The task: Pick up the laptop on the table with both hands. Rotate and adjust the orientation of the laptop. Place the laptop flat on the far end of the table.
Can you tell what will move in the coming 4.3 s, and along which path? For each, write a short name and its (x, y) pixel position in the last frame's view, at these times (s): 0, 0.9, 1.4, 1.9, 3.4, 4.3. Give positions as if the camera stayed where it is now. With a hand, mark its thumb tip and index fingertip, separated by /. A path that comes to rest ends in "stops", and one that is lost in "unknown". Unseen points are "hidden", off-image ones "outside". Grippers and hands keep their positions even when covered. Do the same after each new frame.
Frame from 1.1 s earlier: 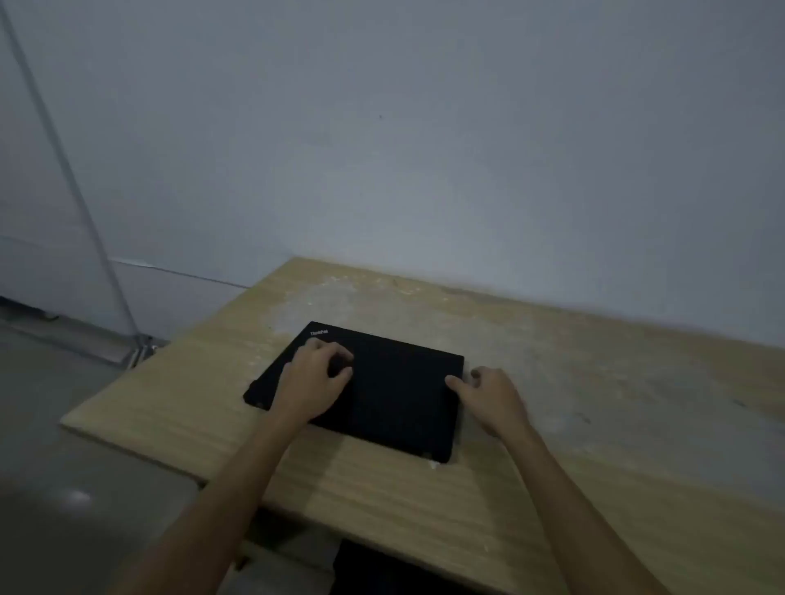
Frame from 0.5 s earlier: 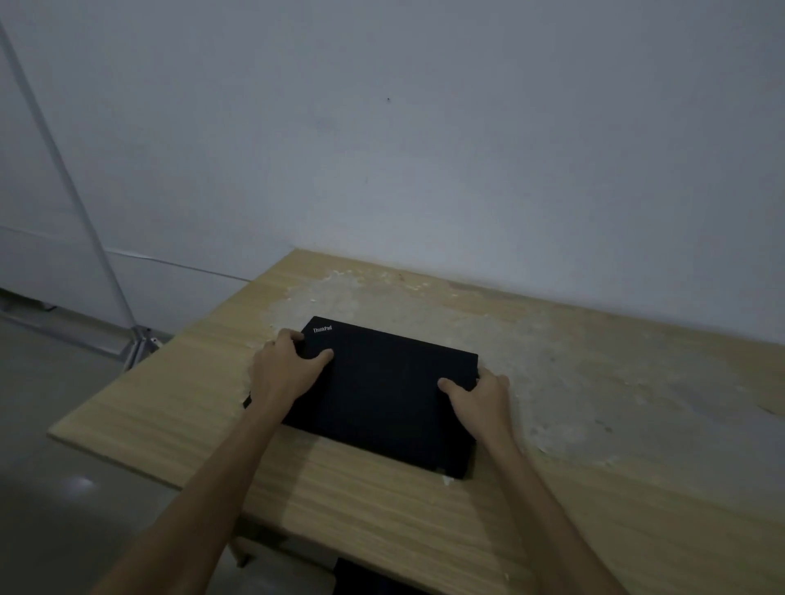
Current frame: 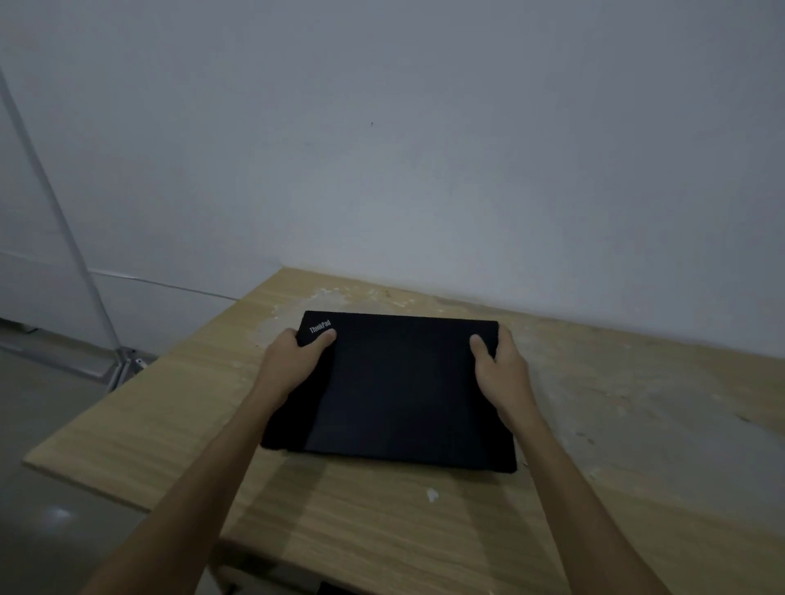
black ThinkPad laptop: (395, 386) (484, 387) (486, 318) (524, 334) (503, 351) (497, 349)
left hand: (332, 330)/(314, 346) (491, 278)/(483, 315) (416, 255)/(433, 274) (435, 270)/(427, 278) (443, 296)/(437, 307) (446, 312)/(432, 325)
right hand: (473, 332)/(487, 326) (527, 236)/(546, 278) (534, 287)/(566, 270) (561, 262)/(602, 311) (575, 332)/(582, 349) (556, 340)/(561, 354)

